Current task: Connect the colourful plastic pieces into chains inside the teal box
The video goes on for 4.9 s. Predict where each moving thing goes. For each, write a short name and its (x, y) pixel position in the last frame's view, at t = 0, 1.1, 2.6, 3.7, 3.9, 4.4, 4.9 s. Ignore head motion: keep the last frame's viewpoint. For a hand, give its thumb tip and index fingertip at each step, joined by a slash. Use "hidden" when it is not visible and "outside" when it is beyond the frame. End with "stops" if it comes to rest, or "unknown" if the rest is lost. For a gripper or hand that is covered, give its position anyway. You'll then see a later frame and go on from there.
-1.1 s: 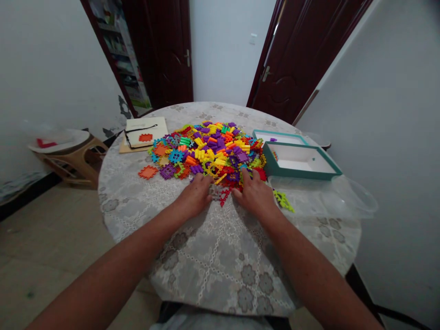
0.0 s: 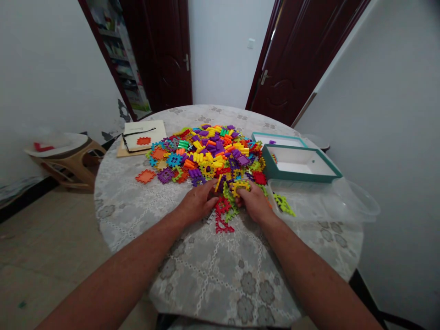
yellow square frame piece: (219, 184) hidden (217, 187) (206, 174) stops
lime green triangle piece: (231, 211) (231, 211) (231, 211) (230, 207) (247, 192) (286, 204) (286, 204)
left hand: (216, 199)/(221, 183) (213, 186)/(213, 194) (218, 188)/(217, 192) (211, 179)/(207, 173) (207, 177)/(204, 173) stops
right hand: (235, 189)/(235, 186) (232, 191)/(235, 186) (233, 191)/(230, 185) (239, 212)/(237, 212) (253, 200)/(245, 194) (285, 183)/(282, 185) (233, 200)/(226, 192)

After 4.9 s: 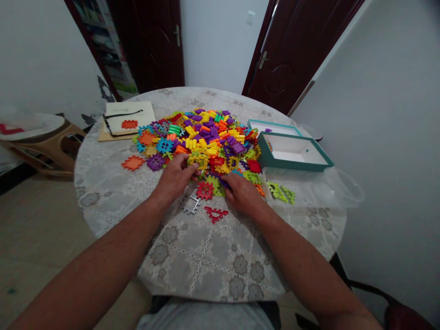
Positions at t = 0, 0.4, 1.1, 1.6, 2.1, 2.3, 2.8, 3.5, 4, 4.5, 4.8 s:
yellow square frame piece: (197, 161) (213, 173) (214, 178) (208, 172) (197, 158) (201, 159) (215, 176) (224, 187) (224, 189) (226, 193) (229, 193)
red triangle piece: (216, 214) (216, 214) (216, 214) (216, 214) (214, 210) (250, 178) (254, 164) hidden hidden (276, 195) (276, 195)
purple square piece: (223, 182) (232, 181) (222, 182) hidden hidden hidden hidden hidden hidden (231, 195) (231, 195)
left hand: (200, 165)/(196, 162) (212, 179)/(211, 175) (214, 182)/(216, 175) (208, 176)/(208, 169) (199, 162)/(194, 158) (202, 166)/(197, 161) (213, 181)/(213, 173) (217, 186)/(222, 177) (215, 193)/(220, 184) (223, 206)/(223, 190) (224, 202)/(225, 190)
right hand: (227, 188)/(220, 180) (233, 182)/(228, 175) (228, 186)/(219, 175) (223, 196)/(221, 191) (221, 212)/(222, 211) (254, 182)/(252, 183) (254, 174)/(250, 169) (248, 170)/(247, 170) (239, 193)/(236, 194) (233, 196)/(228, 184) (237, 198)/(233, 191)

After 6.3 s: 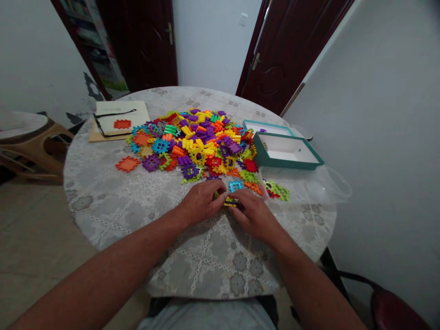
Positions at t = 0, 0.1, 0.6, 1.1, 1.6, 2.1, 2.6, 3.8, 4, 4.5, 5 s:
yellow square frame piece: (230, 201) (227, 201) (239, 195) (279, 146) (267, 147) stops
red square piece: (205, 197) (205, 197) (205, 197) (205, 197) (205, 197) (205, 197) (206, 198) (214, 182) (210, 179) (212, 187) (215, 190)
purple square piece: (230, 203) (227, 202) (240, 196) hidden hidden hidden hidden hidden hidden hidden hidden
lime green square piece: (216, 187) (216, 187) (216, 187) (216, 187) (216, 187) (216, 187) hidden (233, 177) (232, 178) (216, 191) (218, 194)
left hand: (225, 195)/(225, 196) (221, 192)/(226, 193) (222, 192)/(228, 191) (208, 178)/(211, 177) (207, 178)/(210, 177) (193, 179)/(194, 172) (191, 216)/(196, 199) (214, 187)/(217, 169) (208, 184)/(212, 171) (213, 197)/(220, 185) (213, 197)/(221, 188)
right hand: (231, 207)/(225, 200) (233, 206)/(227, 198) (244, 200)/(241, 194) (278, 147)/(280, 149) (271, 139)/(270, 144) (242, 170)/(237, 168) (211, 204)/(210, 189) (240, 184)/(233, 183) (242, 184)/(238, 179) (223, 191)/(219, 191) (242, 190)/(237, 178)

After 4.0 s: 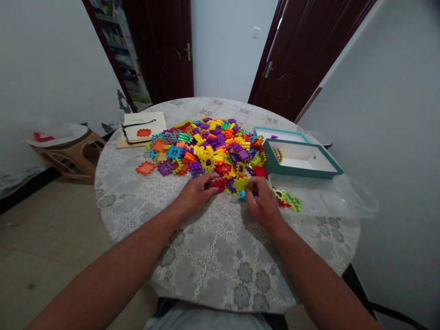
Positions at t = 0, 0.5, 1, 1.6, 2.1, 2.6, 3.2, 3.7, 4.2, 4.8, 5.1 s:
red square piece: (219, 184) (220, 193) (224, 195) (224, 196) (225, 198) (225, 197) (223, 196) (224, 197) (294, 142) (284, 155) (282, 155)
light blue square piece: (243, 194) (245, 193) (247, 192) (248, 186) (227, 195) (227, 195) (224, 193) (225, 194) (298, 140) (289, 151) (286, 156)
lime green square piece: (241, 184) (224, 196) (226, 199) (226, 199) (225, 201) (225, 201) (222, 199) (224, 200) (290, 142) (281, 154) (280, 155)
left hand: (217, 190)/(221, 177) (221, 202)/(228, 190) (220, 202)/(229, 194) (220, 200)/(230, 192) (221, 201)/(228, 196) (222, 201)/(227, 193) (220, 199)/(227, 183) (221, 201)/(230, 185) (220, 195)/(226, 187) (220, 197)/(225, 193) (220, 196)/(224, 192)
right hand: (250, 191)/(246, 186) (231, 197)/(227, 196) (251, 197)/(245, 184) (250, 190)/(245, 182) (242, 195)/(232, 186) (240, 191)/(235, 189) (232, 194)/(227, 192) (227, 203)/(223, 195) (292, 145)/(296, 143) (281, 155)/(284, 157) (286, 148)/(286, 153)

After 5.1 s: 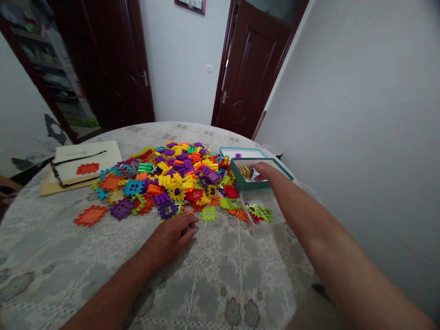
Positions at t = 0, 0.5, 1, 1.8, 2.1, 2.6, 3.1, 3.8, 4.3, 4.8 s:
lime green square frame piece: (208, 214) (208, 214) (201, 227) (204, 228) (200, 229) (200, 228) (199, 228) (201, 226) stops
orange triangle piece: (238, 214) (238, 214) (238, 214) hidden hidden hidden hidden (214, 222) (215, 222) hidden
left hand: (196, 230)/(199, 223) (194, 228)/(201, 218) (197, 234)/(204, 217) (200, 236)/(202, 225) (201, 237)/(203, 218) (199, 237)/(203, 219) (199, 234)/(202, 220) (203, 239)/(200, 227) (201, 241)/(199, 231) (202, 238)/(203, 211)
right hand: (250, 166)/(251, 170) (220, 215)/(215, 207) (208, 225)/(205, 216) (219, 219)/(219, 215) (213, 225)/(210, 221) (214, 225)/(209, 222) (215, 225)/(208, 221) (220, 214)/(213, 209) (219, 214)/(213, 207) (218, 218)/(210, 213)

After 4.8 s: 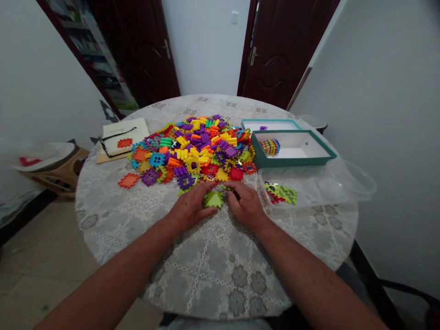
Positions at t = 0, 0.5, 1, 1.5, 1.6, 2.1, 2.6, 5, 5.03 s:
lime green square frame piece: (214, 199) (212, 198) (214, 201) (213, 197) (212, 195) (215, 184) (221, 180) (282, 146) (282, 146)
orange triangle piece: hidden hidden hidden (232, 195) (231, 196) (231, 192) (252, 179) (265, 183) (265, 183)
left hand: (215, 209)/(216, 185) (216, 207)/(214, 182) (217, 209)/(217, 193) (215, 206)/(214, 189) (214, 204)/(214, 187) (213, 186)/(216, 183) (218, 178)/(223, 177) (226, 198)/(228, 201) (226, 198)/(228, 201)
right hand: (230, 193)/(222, 187) (223, 206)/(214, 204) (228, 203)/(214, 198) (238, 197)/(228, 186) (236, 199)/(227, 187) (233, 196)/(229, 185) (253, 187)/(252, 172) (282, 154)/(281, 150) (282, 154)/(281, 150)

